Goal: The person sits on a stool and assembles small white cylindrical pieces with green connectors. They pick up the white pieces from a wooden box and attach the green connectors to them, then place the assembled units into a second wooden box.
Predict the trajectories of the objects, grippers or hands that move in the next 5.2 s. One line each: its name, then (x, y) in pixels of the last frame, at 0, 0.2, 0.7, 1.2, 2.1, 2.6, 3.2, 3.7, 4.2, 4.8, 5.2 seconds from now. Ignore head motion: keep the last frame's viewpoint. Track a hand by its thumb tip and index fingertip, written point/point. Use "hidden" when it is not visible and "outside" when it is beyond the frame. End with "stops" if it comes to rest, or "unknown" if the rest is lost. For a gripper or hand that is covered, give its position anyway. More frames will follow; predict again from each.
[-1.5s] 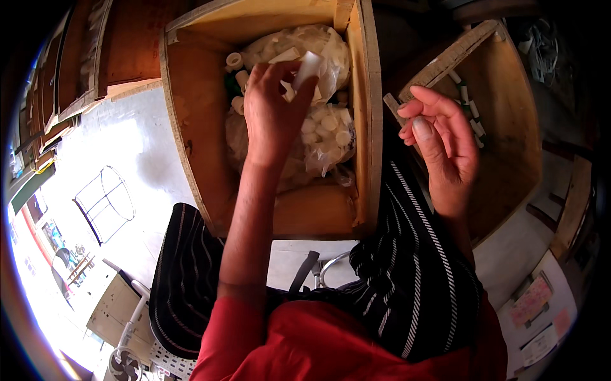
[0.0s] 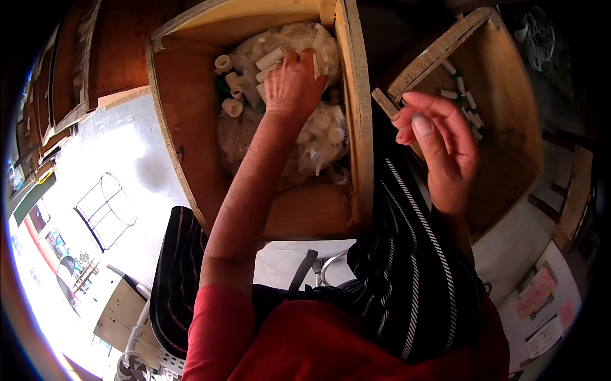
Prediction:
white plastic tube: (317, 65) (313, 70) (312, 80) stops
white plastic tube: hidden hidden hidden hidden (444, 123) (486, 111) (385, 128) (304, 65) (311, 54) (303, 59) (299, 60)
green plastic connector: hidden hidden hidden hidden (408, 147) (340, 148) hidden hidden hidden hidden hidden
left hand: (322, 77)/(311, 50) (322, 83)/(309, 55) (322, 89)/(312, 62) (322, 113)/(324, 98) (410, 167)/(388, 105) (354, 162)/(340, 135) (356, 152)/(344, 112) (307, 83)/(297, 67) (305, 65)/(298, 52) (298, 71)/(291, 53) (287, 94)/(284, 82)
right hand: (418, 119)/(409, 94) (430, 117)/(421, 93) (475, 84)/(472, 72) (440, 71)/(443, 61) (462, 124)/(446, 94) (503, 121)/(470, 95) (384, 140)/(390, 99) (417, 122)/(419, 85) (459, 109)/(455, 83) (444, 59)/(446, 56) (430, 59)/(438, 55)

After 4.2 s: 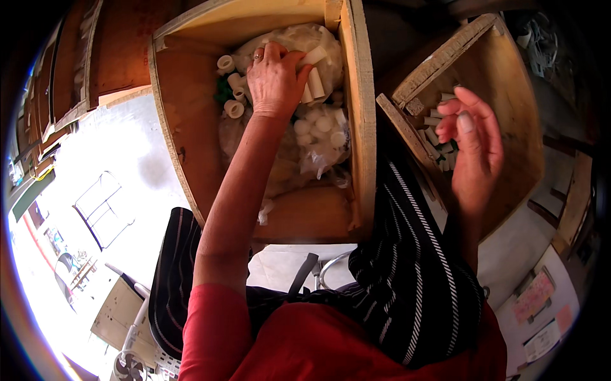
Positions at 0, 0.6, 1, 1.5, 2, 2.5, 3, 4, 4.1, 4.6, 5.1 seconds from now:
white plastic tube: (313, 56) (305, 61) stops
white plastic tube: hidden hidden hidden (478, 97) (385, 120) (263, 44) (267, 49) stops
white plastic tube: hidden hidden hidden hidden hidden hidden hidden (453, 87) (465, 84) (446, 127) (504, 118)
green plastic connector: hidden hidden hidden hidden hidden hidden hidden hidden hidden (402, 143) (350, 141)
left hand: (307, 67)/(300, 54) (300, 73)/(294, 55) (288, 97)/(286, 84) (353, 127)/(356, 105) (391, 144)/(379, 112) (268, 52)/(259, 41) (261, 59)/(261, 45) (276, 100)/(274, 83) (282, 100)/(281, 83) (412, 172)/(393, 103) (359, 153)/(355, 121)
right hand: (462, 115)/(459, 89) (446, 62)/(448, 60) (432, 62)/(440, 58) (477, 114)/(478, 96) (396, 152)/(405, 109) (441, 127)/(448, 93) (496, 108)/(495, 93) (456, 95)/(459, 87) (464, 93)/(467, 86) (448, 141)/(438, 99) (516, 131)/(490, 97)

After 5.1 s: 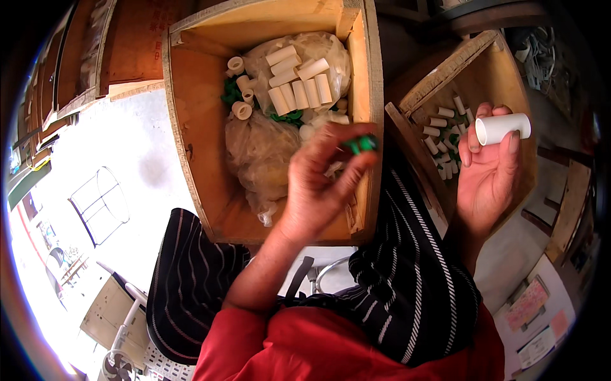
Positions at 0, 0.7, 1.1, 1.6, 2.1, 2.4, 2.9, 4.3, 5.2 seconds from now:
white plastic tube: (502, 129) (396, 138) (318, 67) (291, 37) (288, 36) (279, 35) stops
white plastic tube: hidden hidden hidden hidden hidden hidden hidden (423, 135) (372, 111)
left hand: (369, 157)/(367, 127) (383, 167)/(378, 130) (317, 85)/(309, 66) (278, 46)/(277, 33) (279, 43)/(274, 31) (271, 44)/(267, 32) (265, 48)/(256, 36) (401, 168)/(391, 124) (355, 122)/(352, 98)
right hand: (512, 139)/(490, 109) (392, 150)/(395, 107) (414, 136)/(419, 96) (447, 129)/(444, 99) (481, 120)/(471, 101) (486, 117)/(476, 100) (474, 103)/(474, 94) (434, 143)/(426, 112) (391, 132)/(394, 96)

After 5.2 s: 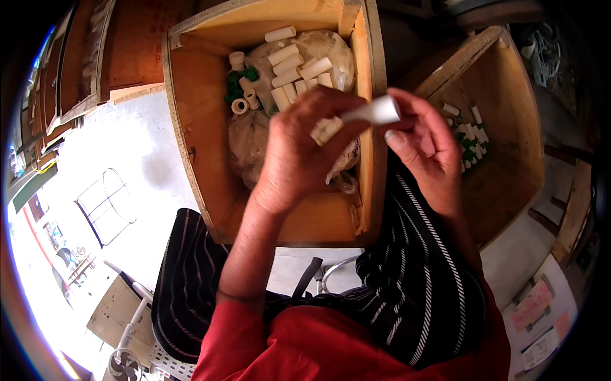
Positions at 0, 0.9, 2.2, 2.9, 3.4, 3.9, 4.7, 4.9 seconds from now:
white plastic tube: (373, 112) (282, 42) stops
white plastic tube: hidden hidden (493, 113) (461, 129) (398, 137) (347, 79) (312, 40) (314, 40)
green plastic connector: hidden hidden (472, 122) (347, 125) hidden hidden hidden hidden
left hand: (357, 124)/(353, 99) (276, 45)/(273, 36) (332, 116)/(332, 92) (350, 139)/(347, 110) (358, 144)/(348, 113) (349, 94)/(341, 75) (318, 45)/(304, 31) (322, 43)/(307, 30)
right hand: (394, 133)/(397, 96) (492, 110)/(486, 94) (483, 123)/(487, 105) (461, 139)/(450, 112) (391, 155)/(396, 109) (393, 148)/(403, 101) (440, 133)/(446, 101) (442, 130)/(448, 99)

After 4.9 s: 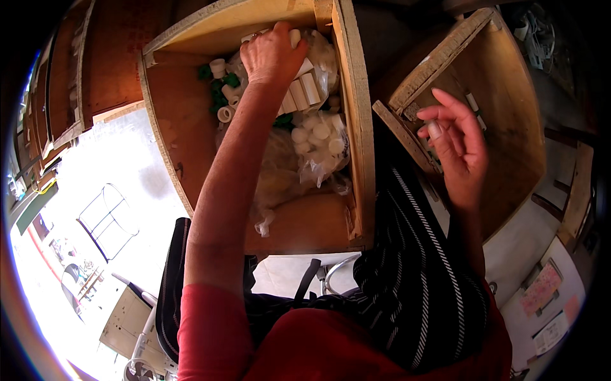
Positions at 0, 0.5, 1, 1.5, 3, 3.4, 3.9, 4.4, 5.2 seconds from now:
white plastic tube: hidden hidden hidden hidden (411, 128) (456, 107) (386, 125) (286, 45) (289, 37)
green plastic connector: hidden hidden hidden hidden (372, 142) (221, 98) hidden hidden hidden
left hand: (303, 42)/(287, 29) (315, 50)/(298, 27) (318, 47)/(296, 32) (282, 72)/(273, 56) (390, 158)/(385, 120) (235, 105)/(223, 89) (371, 148)/(366, 114) (292, 57)/(275, 61) (279, 81)/(278, 72)
right hand: (433, 126)/(438, 92) (447, 115)/(450, 87) (471, 97)/(473, 84) (464, 99)/(468, 94) (442, 135)/(433, 92) (481, 113)/(470, 78) (399, 132)/(401, 95) (485, 97)/(479, 72) (444, 101)/(445, 91)

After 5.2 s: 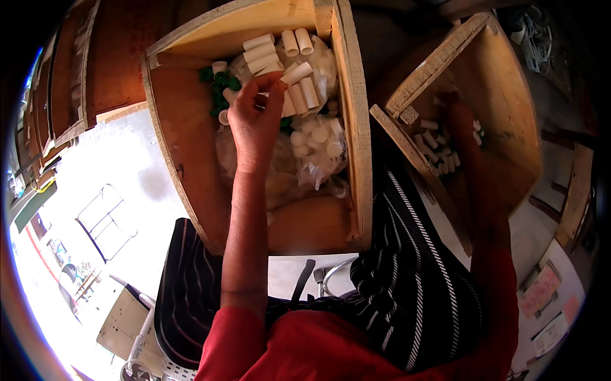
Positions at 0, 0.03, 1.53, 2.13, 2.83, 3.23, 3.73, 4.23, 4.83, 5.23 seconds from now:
white plastic tube: (440, 102) (440, 101) (392, 123) (294, 68) (295, 59) stops
white plastic tube: hidden hidden hidden hidden hidden hidden (438, 108) (433, 131) (425, 109) (377, 124)
left hand: (279, 85)/(278, 77) (279, 88)/(279, 78) (341, 143)/(322, 100) (296, 90)/(285, 82) (287, 67)/(284, 53) (292, 92)/(292, 80) (299, 104)/(301, 94) (408, 175)/(395, 115) (247, 109)/(228, 88) (363, 146)/(358, 114)
right hand: (441, 105)/(442, 95) (440, 105)/(442, 95) (391, 136)/(393, 103) (406, 121)/(409, 82) (475, 102)/(473, 82) (438, 126)/(435, 115) (437, 114)/(440, 109) (432, 148)/(429, 107) (423, 123)/(427, 90) (381, 135)/(387, 103)

